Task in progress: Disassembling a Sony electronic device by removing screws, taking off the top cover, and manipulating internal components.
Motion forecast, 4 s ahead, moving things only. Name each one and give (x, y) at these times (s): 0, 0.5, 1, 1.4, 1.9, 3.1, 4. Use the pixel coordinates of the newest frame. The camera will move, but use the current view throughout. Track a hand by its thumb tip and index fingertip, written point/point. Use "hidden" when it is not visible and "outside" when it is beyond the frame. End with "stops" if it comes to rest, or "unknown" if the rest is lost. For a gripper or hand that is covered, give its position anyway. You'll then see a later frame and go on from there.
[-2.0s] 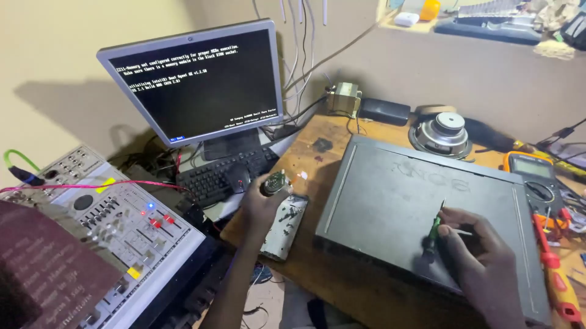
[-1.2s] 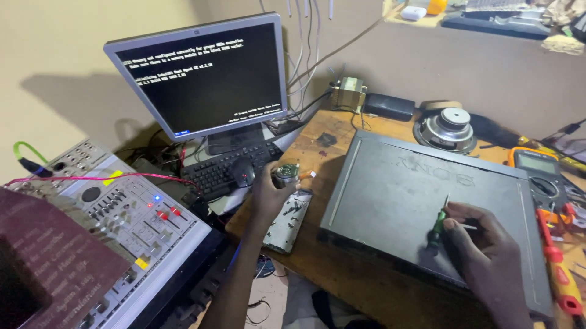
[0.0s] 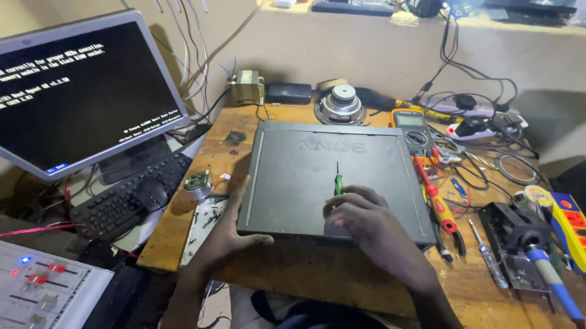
small green screwdriver: (338, 185) (360, 185) (419, 171) (448, 154) (477, 44) (443, 23) (428, 96)
grey Sony top cover: (331, 181) (332, 185) (334, 183) (344, 170) (351, 76) (334, 70) (329, 83)
left hand: (273, 239)/(249, 176) (282, 211)/(245, 168) (260, 207)/(240, 164) (241, 200)/(225, 164) (257, 100)/(215, 45) (242, 39)/(242, 57) (262, 80)/(256, 62)
right hand: (333, 224)/(327, 226) (376, 203)/(373, 192) (432, 192)/(432, 184) (462, 177)/(466, 170) (477, 65)/(487, 60) (450, 25)/(439, 28) (446, 111)/(445, 104)

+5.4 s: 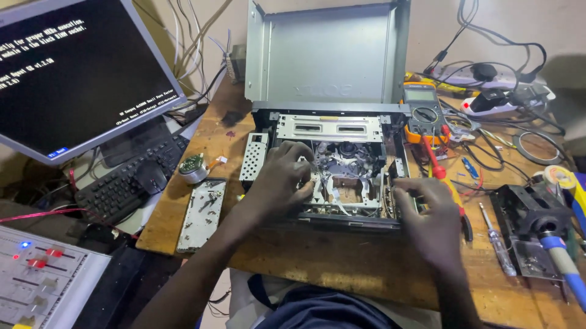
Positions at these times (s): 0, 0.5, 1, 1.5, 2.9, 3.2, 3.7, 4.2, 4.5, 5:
large red and yellow screwdriver: (443, 181) (443, 181) (443, 181) (443, 181) (471, 144) (399, 101) (342, 102) (338, 103) stops
left hand: (314, 184)/(303, 184) (312, 181)/(303, 181) (310, 187)/(314, 175) (311, 183)/(321, 175) (312, 185)/(310, 171) (313, 187)/(309, 173) (312, 185)/(318, 162) stops
right hand: (399, 194)/(397, 185) (398, 192)/(395, 181) (371, 180)/(368, 173) (371, 175)/(369, 176) (456, 151)/(471, 131) (382, 109)/(401, 77) (319, 122)/(330, 96) (317, 125)/(323, 102) (317, 125)/(321, 104) (324, 131)/(320, 110)

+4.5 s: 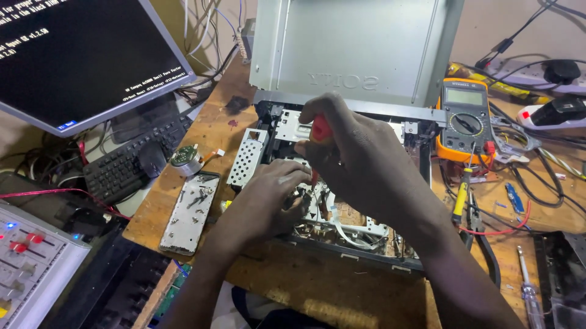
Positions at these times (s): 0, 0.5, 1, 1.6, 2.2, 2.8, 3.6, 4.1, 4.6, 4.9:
large red and yellow screwdriver: (320, 133) (318, 138) (311, 146) (309, 140) (506, 96) (520, 165) (538, 261) stops
small yellow screwdriver: (461, 198) (461, 198) (461, 198) (461, 198) (461, 198) (461, 198) (467, 190) (367, 174) hidden hidden
left hand: (302, 204)/(312, 183) (300, 204)/(314, 183) (322, 183)/(318, 163) (318, 175)/(314, 180) (306, 214)/(316, 192) (299, 212)/(310, 195) (299, 211)/(307, 195) (299, 203)/(319, 170) (313, 190)/(317, 160) (308, 195)/(315, 175)
right hand: (301, 150)/(308, 123) (309, 158)/(305, 131) (306, 162)/(277, 134) (297, 159)/(276, 112) (483, 121)/(470, 77) (458, 206)/(460, 194) (452, 192)/(463, 194) (356, 184)/(351, 183) (306, 173)/(315, 174) (309, 173)/(312, 172)

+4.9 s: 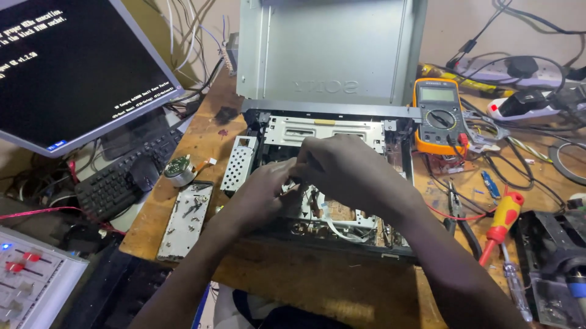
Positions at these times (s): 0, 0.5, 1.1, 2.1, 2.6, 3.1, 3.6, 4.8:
small yellow screwdriver: hidden hidden (303, 172) hidden hidden hidden hidden (386, 88)
left hand: (301, 192)/(307, 173) (308, 187)/(309, 182) (301, 179)/(309, 174) (309, 186)/(297, 181) (305, 181)/(302, 176) (300, 174)/(310, 181) (302, 183)/(297, 173) (350, 137)/(343, 126)
right hand: (301, 170)/(303, 169) (301, 170)/(300, 166) (297, 176)/(286, 167) (296, 171)/(287, 158) (295, 168)/(284, 156) (295, 170)/(292, 155) (296, 174)/(285, 159) (435, 56)/(409, 48)

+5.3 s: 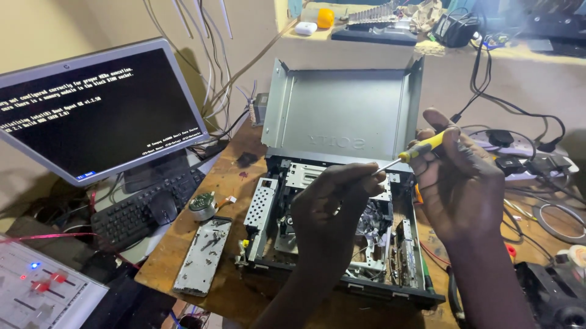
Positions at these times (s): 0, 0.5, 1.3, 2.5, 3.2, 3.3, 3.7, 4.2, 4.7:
small yellow screwdriver: (419, 149) (438, 152) (430, 150) (427, 163) (373, 223) (370, 244) (456, 247) hidden hidden
left hand: (374, 182)/(375, 170) (384, 197)/(390, 176) (408, 208)/(411, 162) (397, 206)/(402, 193) (329, 231)/(336, 229) (327, 232)/(329, 232) (310, 230)/(321, 212) (348, 232)/(355, 211) (351, 237)/(353, 212)
right hand: (450, 132)/(429, 116) (466, 138)/(455, 106) (444, 141)/(431, 114) (447, 141)/(436, 114) (395, 224)/(390, 219) (387, 257)/(379, 246) (468, 250)/(461, 249) (438, 263)/(440, 264) (402, 198)/(400, 192)

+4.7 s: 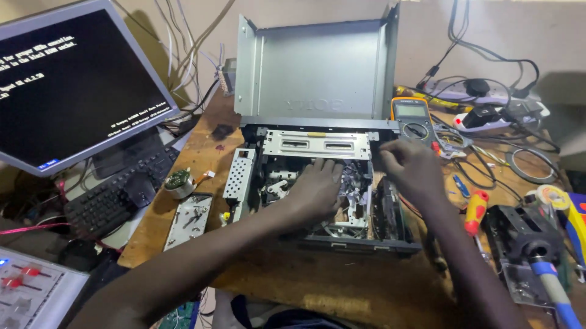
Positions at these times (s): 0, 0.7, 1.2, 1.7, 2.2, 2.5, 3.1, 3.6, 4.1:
left hand: (336, 200)/(336, 175) (344, 194)/(354, 184) (350, 198)/(357, 186) (355, 195)/(357, 190) stops

